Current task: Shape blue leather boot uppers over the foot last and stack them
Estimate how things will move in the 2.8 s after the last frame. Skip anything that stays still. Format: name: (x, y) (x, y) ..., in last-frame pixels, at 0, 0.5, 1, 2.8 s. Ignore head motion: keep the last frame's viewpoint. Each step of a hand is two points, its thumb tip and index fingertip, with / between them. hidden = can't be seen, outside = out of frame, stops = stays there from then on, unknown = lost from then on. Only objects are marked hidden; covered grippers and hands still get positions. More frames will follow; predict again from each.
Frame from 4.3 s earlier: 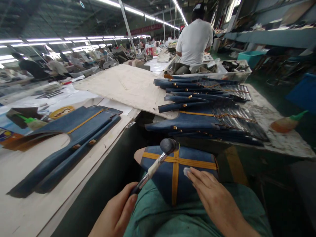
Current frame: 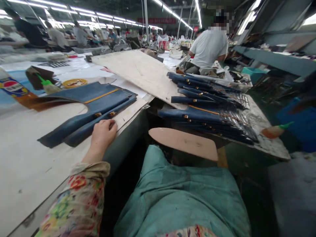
small metal seam scraper: hidden hidden (200, 137) (212, 149)
left hand: (116, 125)/(115, 122) (117, 126)/(116, 123) (118, 125)/(116, 123) (175, 131)/(173, 130)

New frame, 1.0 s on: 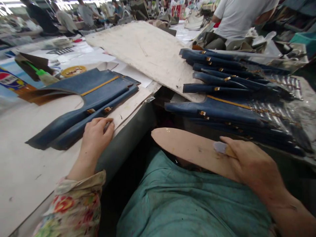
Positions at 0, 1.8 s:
small metal seam scraper: (222, 148) (237, 161)
left hand: (113, 125)/(112, 121) (186, 134)/(183, 130)
right hand: (231, 153)/(223, 141) (251, 172)/(238, 161)

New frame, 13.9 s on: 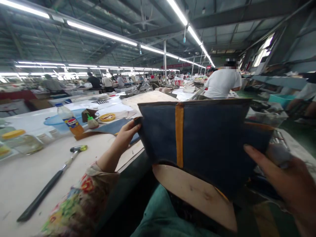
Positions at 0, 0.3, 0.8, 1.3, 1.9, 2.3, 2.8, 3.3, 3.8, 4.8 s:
blue leather boot upper with tan stripes: (195, 140) (179, 152) (194, 193) (196, 194) (194, 203) (193, 200) (191, 195) (193, 196) (193, 193) (192, 196)
small metal seam scraper: hidden (221, 147) (250, 191) (221, 186) outside outside outside (246, 227) (245, 207) (200, 190)
left hand: (143, 123)/(145, 118) (139, 145)/(140, 142) (154, 172)/(153, 161) (163, 170)/(166, 164) (197, 197)/(204, 186) (208, 206)/(218, 198) (213, 205)/(219, 204) (237, 226)/(239, 211) (231, 218)/(234, 208) (185, 197)/(191, 187)

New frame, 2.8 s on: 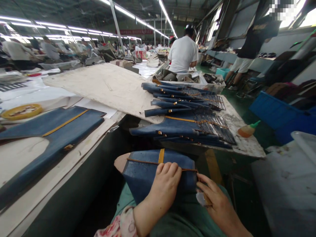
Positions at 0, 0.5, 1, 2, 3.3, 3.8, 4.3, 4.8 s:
blue leather boot upper with tan stripes: (157, 174) (159, 174) (158, 172) (158, 176) (159, 172) (156, 175) (156, 172) (148, 175)
small metal seam scraper: (201, 198) (201, 182) (200, 167) (165, 167) (162, 163) (157, 163) (145, 164) (127, 164)
left hand: (177, 176)/(181, 172) (194, 184)/(196, 171) (190, 181)/(192, 171) (151, 181)/(157, 168) (154, 177)/(160, 171) (146, 176)/(152, 166) (136, 175)/(142, 164) (121, 172)/(125, 162)

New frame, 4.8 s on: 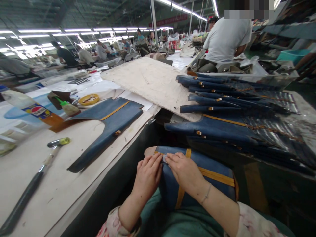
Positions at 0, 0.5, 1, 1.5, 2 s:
blue leather boot upper with tan stripes: (188, 176) (198, 181) (199, 181) (200, 185) (203, 186)
small metal seam scraper: (165, 159) (165, 155) (192, 167) (216, 186) (218, 187)
left hand: (160, 165)/(163, 157) (165, 167)/(163, 155) (165, 167)/(166, 156) (58, 164)/(49, 159) unknown
right hand: (171, 165)/(164, 159) (171, 162)/(164, 156) (202, 174)/(190, 168) (230, 207)/(215, 189) (233, 207)/(217, 189)

